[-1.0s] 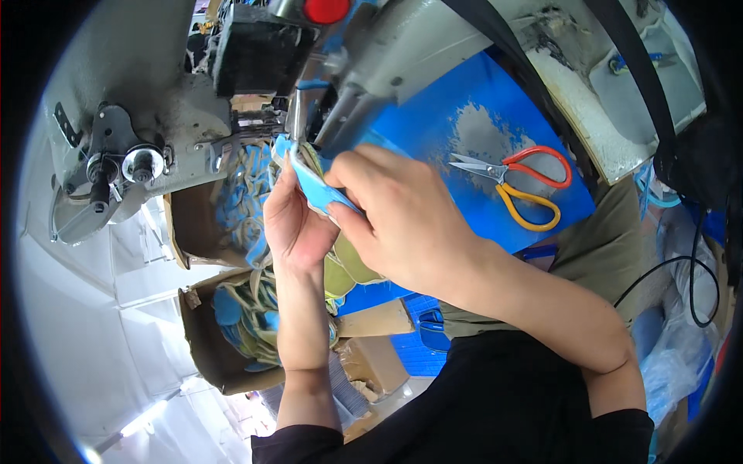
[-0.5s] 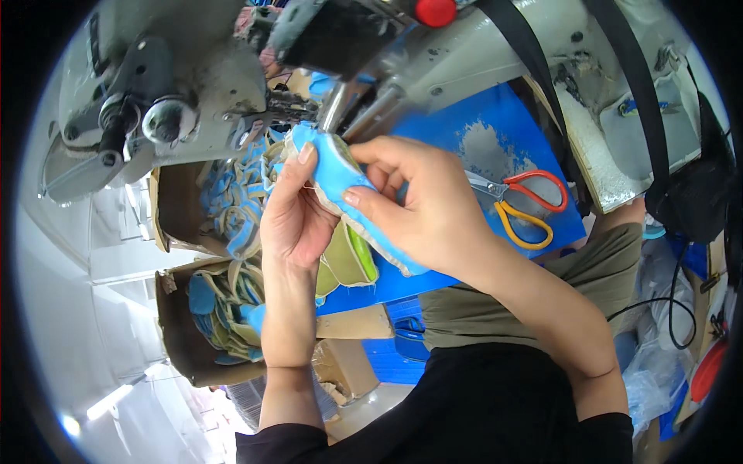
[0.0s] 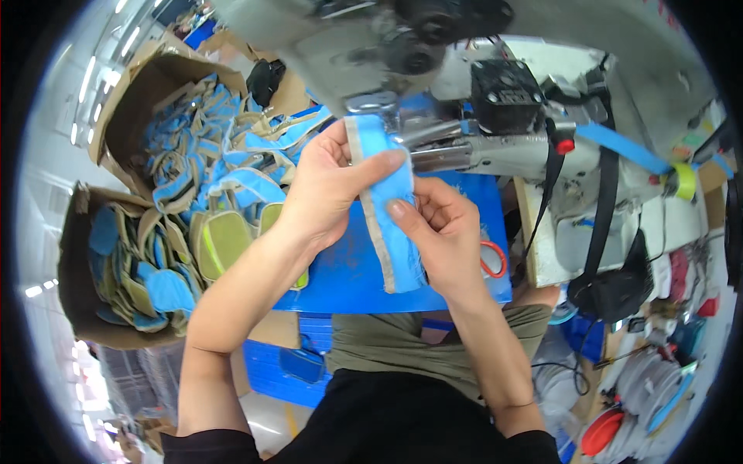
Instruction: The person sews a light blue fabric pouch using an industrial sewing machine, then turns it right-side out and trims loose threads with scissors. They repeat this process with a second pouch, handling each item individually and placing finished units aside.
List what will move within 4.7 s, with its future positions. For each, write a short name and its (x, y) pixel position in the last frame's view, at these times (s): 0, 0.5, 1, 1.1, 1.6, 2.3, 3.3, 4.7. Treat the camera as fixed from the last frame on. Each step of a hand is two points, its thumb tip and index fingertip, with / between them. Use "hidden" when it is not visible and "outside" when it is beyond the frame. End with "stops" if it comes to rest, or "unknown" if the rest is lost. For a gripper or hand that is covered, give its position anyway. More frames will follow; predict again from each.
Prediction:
light blue and olive fabric pouch: (387, 206) (385, 205) (398, 205) (399, 205) (392, 203) (381, 199) (378, 146) (345, 232)
scissors with red and yellow handles: (488, 255) (488, 255) (488, 255) (488, 255) (488, 255) (488, 255) (488, 255) (443, 263)
left hand: (398, 156)/(388, 135) (402, 156)/(388, 117) (402, 155)/(384, 115) (401, 155)/(384, 115) (403, 150)/(385, 118) (383, 103)/(393, 101) (353, 109)/(379, 119) (313, 206)/(335, 189)
right hand: (393, 206)/(390, 185) (403, 198)/(400, 178) (556, 147)/(542, 149) (562, 146)/(548, 158) (400, 190)/(397, 181) (412, 192)/(404, 181) unknown

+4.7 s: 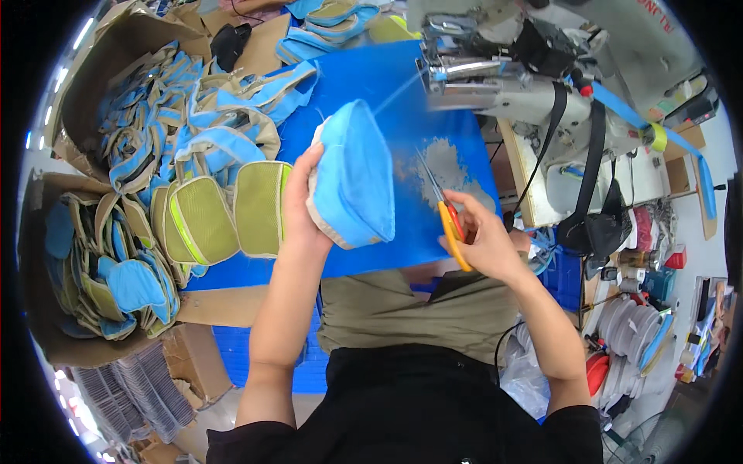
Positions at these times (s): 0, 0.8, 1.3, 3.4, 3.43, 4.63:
light blue and olive fabric pouch: (352, 176) (366, 207) (402, 247) (426, 305) (426, 305) (357, 52)
scissors with red and yellow handles: (446, 209) (460, 186) stops
left hand: (317, 148)/(337, 131) (349, 182)/(347, 153) (364, 200)/(374, 185) (402, 281)/(426, 291) (403, 282)/(427, 292) (328, 124)/(293, 116)
right hand: (439, 245)/(447, 200) (462, 210)/(472, 184) (427, 213)/(433, 223) (469, 248)/(477, 270) (469, 247)/(477, 270) (465, 265)/(461, 253)

